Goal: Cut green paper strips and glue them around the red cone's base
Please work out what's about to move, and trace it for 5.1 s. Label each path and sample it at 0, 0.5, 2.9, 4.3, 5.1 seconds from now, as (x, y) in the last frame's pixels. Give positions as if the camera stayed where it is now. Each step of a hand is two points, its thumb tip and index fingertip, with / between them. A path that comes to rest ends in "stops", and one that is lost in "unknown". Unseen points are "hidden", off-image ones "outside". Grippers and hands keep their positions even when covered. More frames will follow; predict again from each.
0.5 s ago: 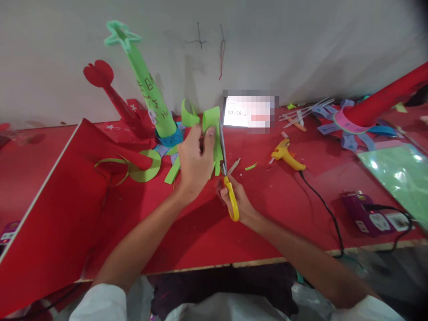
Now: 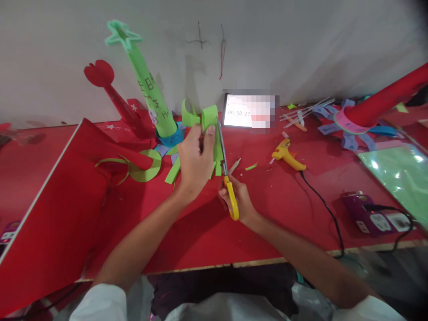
yellow-handled scissors: (226, 172) (222, 175) (220, 179) (237, 168) (228, 173)
wide green paper strip: (213, 131) (208, 136) (208, 144) (217, 148) (211, 145)
left hand: (219, 124)/(201, 148) (208, 119)/(196, 143) (209, 124)/(207, 123) (218, 127)/(212, 136) (209, 120)/(202, 137)
right hand: (213, 189)/(222, 190) (212, 191)/(220, 192) (214, 195)/(215, 197) (218, 185)/(227, 186) (224, 190)/(219, 188)

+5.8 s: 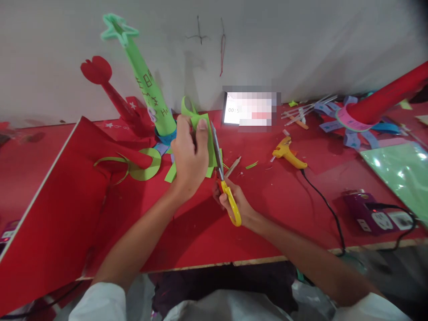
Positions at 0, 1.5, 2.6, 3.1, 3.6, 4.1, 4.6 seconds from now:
right hand: (220, 194)/(219, 194) (215, 193)/(220, 195) (207, 196)/(215, 196) (208, 196)/(216, 197) (207, 197)/(217, 197) (213, 193)/(216, 196) (215, 194)/(216, 196)

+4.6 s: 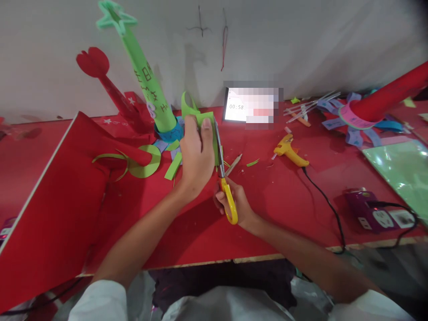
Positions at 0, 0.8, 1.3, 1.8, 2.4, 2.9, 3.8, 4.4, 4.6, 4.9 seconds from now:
yellow-handled scissors: (223, 174) (224, 172) (228, 169) (234, 163) (233, 162) (235, 161) (228, 169) stops
wide green paper strip: (212, 138) (216, 140) (216, 141) (206, 130) (211, 125) (212, 114) (202, 110) (202, 98) (215, 93) (215, 108)
left hand: (211, 119)/(203, 136) (214, 120)/(206, 140) (217, 119)/(205, 139) (217, 113)/(206, 129) (215, 114)/(209, 119) (208, 119)/(209, 124) (210, 113)/(204, 124) (217, 122)/(205, 135) (215, 123)/(205, 137) (221, 123)/(205, 139)
right hand: (216, 192)/(217, 193) (219, 187)/(218, 191) (215, 187)/(222, 190) (226, 177)/(228, 185) (229, 174)/(227, 182) (229, 174)/(228, 183) (224, 184)/(220, 186) stops

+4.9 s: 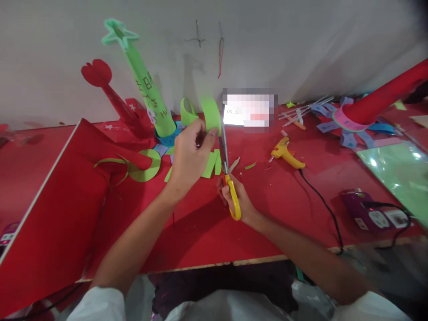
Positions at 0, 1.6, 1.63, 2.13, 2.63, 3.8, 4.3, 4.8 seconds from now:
wide green paper strip: (212, 115) (204, 112) (204, 112) (207, 109) (207, 112) (207, 115) (215, 120) (216, 120)
left hand: (218, 129)/(204, 144) (214, 121)/(202, 139) (215, 121)/(203, 140) (219, 122)/(201, 143) (218, 122)/(202, 141) (219, 124)/(204, 143) (224, 130)/(206, 149) (226, 129)/(205, 149)

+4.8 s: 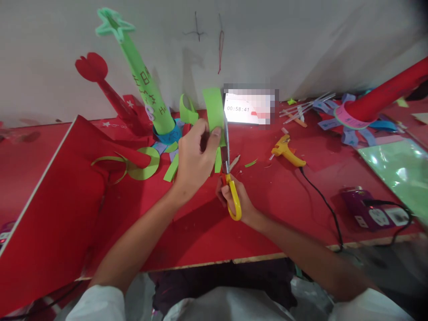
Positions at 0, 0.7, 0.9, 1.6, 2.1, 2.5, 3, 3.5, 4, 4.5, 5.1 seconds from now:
yellow-handled scissors: (228, 170) (223, 174) (221, 177) (221, 177) (219, 178) (219, 179) (218, 179) (222, 176) stops
wide green paper strip: (215, 117) (205, 122) (201, 123) (201, 123) (199, 123) (200, 125) (202, 126) (212, 133) (210, 133) stops
left hand: (226, 125)/(204, 147) (212, 114)/(197, 141) (207, 114)/(195, 142) (208, 117)/(194, 144) (202, 118)/(191, 140) (203, 117)/(192, 141) (205, 121)/(196, 142) (214, 128)/(203, 149) (212, 127)/(202, 148) (213, 127)/(201, 148) (207, 115)/(197, 140)
right hand: (223, 187)/(220, 191) (217, 192)/(219, 193) (216, 194)/(218, 196) (217, 194)/(220, 195) (215, 194)/(218, 196) (214, 197)/(217, 197) (212, 195)/(215, 197) (212, 192)/(216, 193) (217, 192)/(217, 195) stops

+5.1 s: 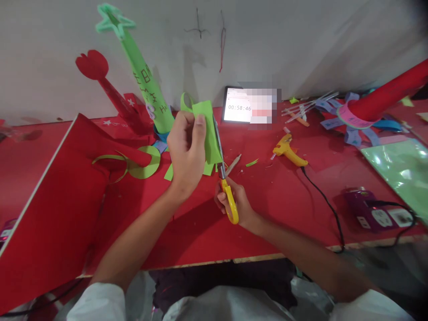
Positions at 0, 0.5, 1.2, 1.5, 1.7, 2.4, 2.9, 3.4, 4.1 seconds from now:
wide green paper strip: (209, 132) (214, 136) (218, 139) (218, 139) stops
left hand: (208, 113)/(197, 138) (215, 121)/(202, 141) (219, 125)/(208, 144) (219, 124)/(208, 144) (219, 125)/(209, 144) (218, 125)/(210, 143) (218, 124)/(207, 142) (219, 125)/(206, 146) (222, 126)/(206, 147)

